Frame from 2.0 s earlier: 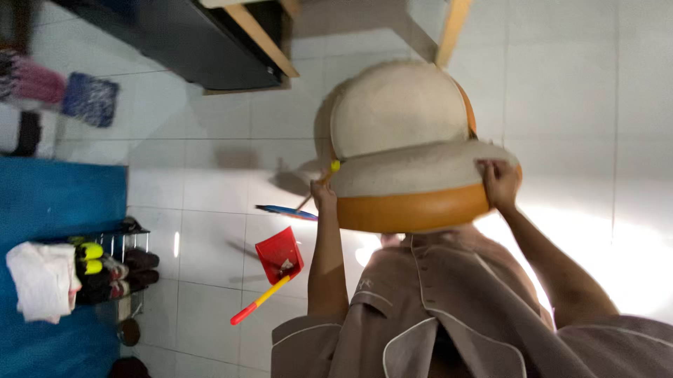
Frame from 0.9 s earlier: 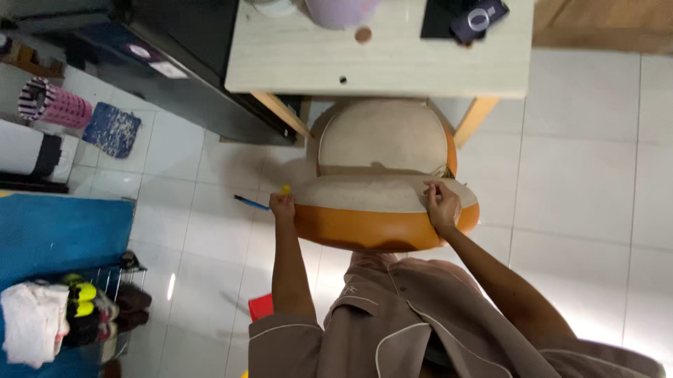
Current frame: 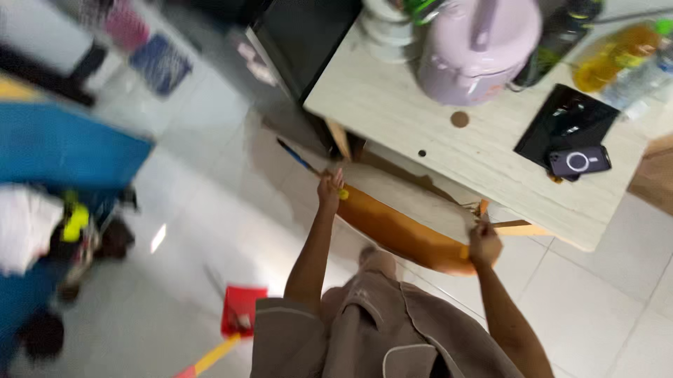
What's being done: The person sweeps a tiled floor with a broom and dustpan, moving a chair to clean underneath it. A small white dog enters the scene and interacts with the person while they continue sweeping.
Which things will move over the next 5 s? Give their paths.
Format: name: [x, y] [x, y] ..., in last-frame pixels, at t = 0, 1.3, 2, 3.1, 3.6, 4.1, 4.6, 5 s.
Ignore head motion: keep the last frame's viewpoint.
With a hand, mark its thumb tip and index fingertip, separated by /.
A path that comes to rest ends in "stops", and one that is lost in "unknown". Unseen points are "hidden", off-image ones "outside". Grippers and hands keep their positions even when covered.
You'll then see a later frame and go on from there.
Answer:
orange and beige padded chair: [408, 218] [443, 201] [443, 201] hidden hidden hidden hidden hidden
broom with multicolored bristles and yellow handle: [311, 169] [422, 325] [301, 327] [241, 310] outside [233, 310] outside [209, 289]
red dustpan with yellow and red handle: [243, 318] [243, 318] [243, 318] [188, 302] [125, 329] [98, 345] [128, 306] [120, 282]
left hand: [328, 166]/[334, 167] outside outside [151, 374]/[157, 370] outside outside outside/[90, 362] [63, 344]/[80, 329]
right hand: [480, 222]/[479, 220] outside outside/[292, 372] outside outside outside outside [238, 339]/[243, 330]

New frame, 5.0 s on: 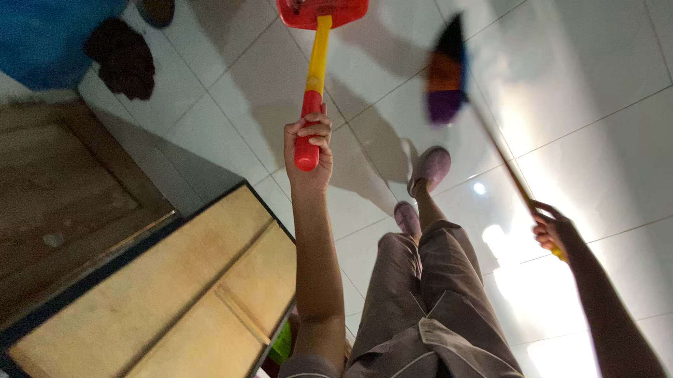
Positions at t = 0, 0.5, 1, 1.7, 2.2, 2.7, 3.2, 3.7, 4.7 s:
broom with multicolored bristles and yellow handle: [468, 101] [324, 129] outside outside [556, 70] [379, 21] [576, 92] [601, 86] [574, 141]
red dustpan with yellow and red handle: [324, 15] outside outside outside outside outside outside [424, 60] [431, 92]
left hand: [298, 122]/[323, 102] outside outside outside outside outside [404, 58]/[427, 55] [363, 97]/[370, 102] [380, 99]/[383, 105]
right hand: [529, 213]/[523, 198] [369, 167]/[366, 160] outside [421, 88]/[411, 88] [472, 186]/[474, 177] [386, 125]/[387, 109] [510, 246]/[501, 231] [476, 150]/[467, 142] [467, 266]/[462, 259]

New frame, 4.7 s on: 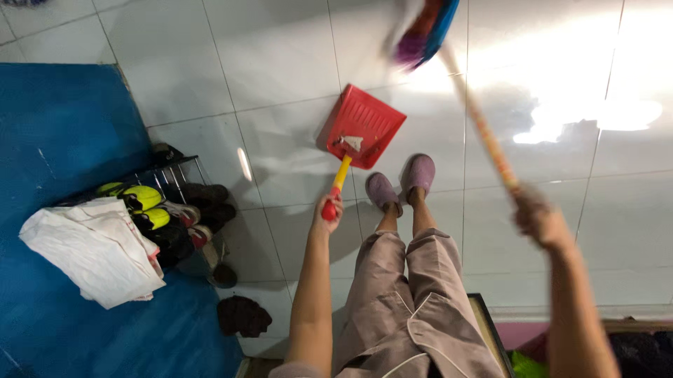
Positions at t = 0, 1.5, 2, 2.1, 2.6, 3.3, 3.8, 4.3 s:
broom with multicolored bristles and yellow handle: [446, 55] [383, 150] [383, 102] [373, 156] [351, 76] [344, 148] [474, 115] outside
red dustpan with yellow and red handle: [360, 134] [336, 155] [329, 181] [328, 184] [319, 200] [290, 219] [206, 160] [99, 59]
left hand: [333, 194]/[340, 192] [322, 212]/[327, 207] [310, 238]/[317, 233] [311, 240]/[317, 235] [320, 267]/[332, 256] [306, 268]/[310, 261] [233, 233]/[240, 222] [155, 149]/[163, 136]
right hand: [519, 198]/[515, 194] [531, 229]/[503, 224] [452, 172]/[447, 156] [464, 217]/[461, 200] [401, 126]/[402, 106] [475, 239]/[473, 220] [479, 139]/[481, 143] outside

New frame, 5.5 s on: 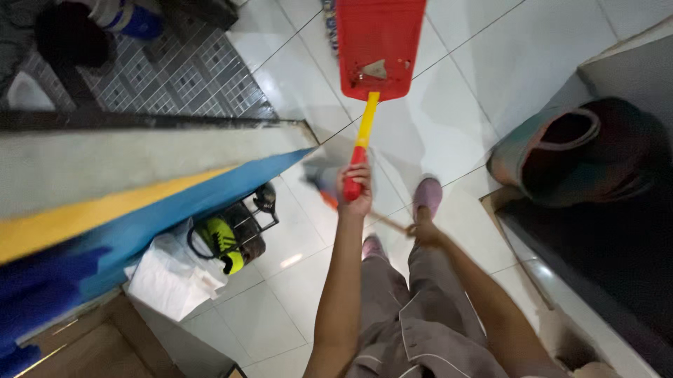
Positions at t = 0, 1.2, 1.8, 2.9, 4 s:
broom with multicolored bristles and yellow handle: [336, 197] outside outside outside outside
red dustpan with yellow and red handle: [379, 61] outside outside outside outside
left hand: [349, 165]/[363, 153] [335, 8]/[356, 5] outside outside outside
right hand: [417, 217]/[412, 217] [517, 88]/[518, 88] [474, 9]/[468, 12] outside outside

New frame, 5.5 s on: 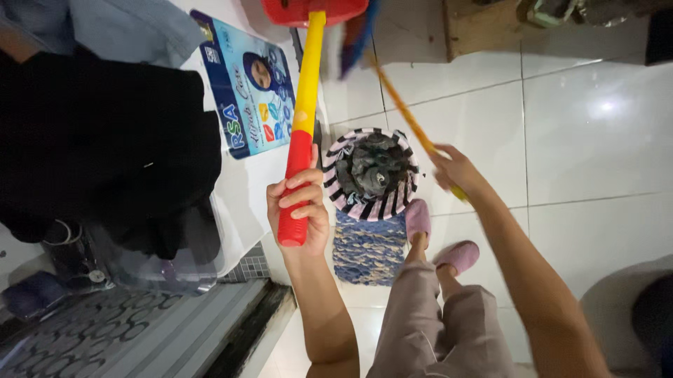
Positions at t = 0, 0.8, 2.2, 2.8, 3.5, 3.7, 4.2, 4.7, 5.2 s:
broom with multicolored bristles and yellow handle: [375, 65] [375, 58] [494, 172] [574, 150] [541, 207] [610, 226] [641, 208] outside [521, 253]
red dustpan with yellow and red handle: [316, 15] [318, 31] [417, 66] [483, 110] [560, 145] [596, 168] [530, 210] [495, 221] [484, 220]
left hand: [279, 184]/[313, 146] [297, 203]/[325, 166] [370, 204]/[395, 183] [437, 240]/[456, 216] [498, 293]/[514, 266] [502, 307]/[524, 284] [445, 293]/[458, 286] [435, 257]/[438, 259] [437, 243]/[439, 244]
right hand: [432, 154]/[431, 148] [403, 116]/[407, 128] [531, 287]/[522, 278] [554, 266]/[541, 256] [551, 325]/[543, 312] [602, 363]/[592, 347] [556, 291]/[545, 290] [651, 377]/[666, 369] outside

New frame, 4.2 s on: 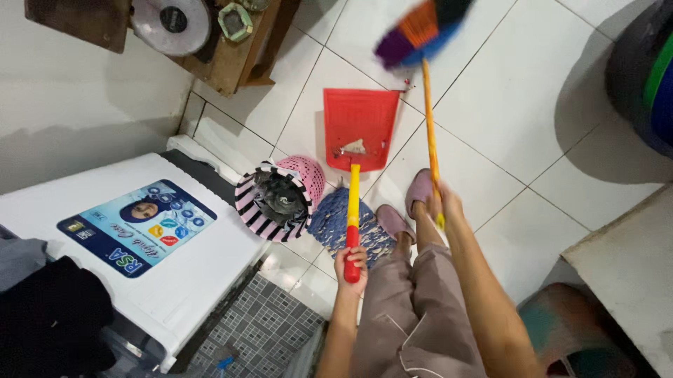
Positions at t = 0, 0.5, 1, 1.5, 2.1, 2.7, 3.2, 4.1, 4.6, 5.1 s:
broom with multicolored bristles and yellow handle: [425, 63] [527, 72] [398, 168] [405, 156] [454, 110] [303, 201] [302, 222] [443, 212] [501, 297] [557, 211]
red dustpan with yellow and red handle: [359, 139] [361, 162] [355, 168] [349, 179] [307, 177] [190, 269] [210, 266] [182, 231] [349, 171] [357, 164]
left hand: [347, 250]/[360, 236] [342, 224]/[349, 224] [338, 213]/[344, 211] [338, 224]/[339, 227] [298, 293]/[308, 283] [285, 342]/[272, 329] [305, 339]/[279, 335] [269, 349]/[267, 331] [305, 295]/[313, 287] [312, 265]/[323, 257]
right hand: [440, 176]/[430, 182] [554, 185]/[570, 164] [510, 272]/[509, 249] [481, 245]/[481, 228] [505, 271]/[513, 267] [424, 281]/[427, 271] [412, 298]/[420, 280] [487, 312]/[492, 321] [458, 308]/[463, 310] [514, 332]/[506, 335]

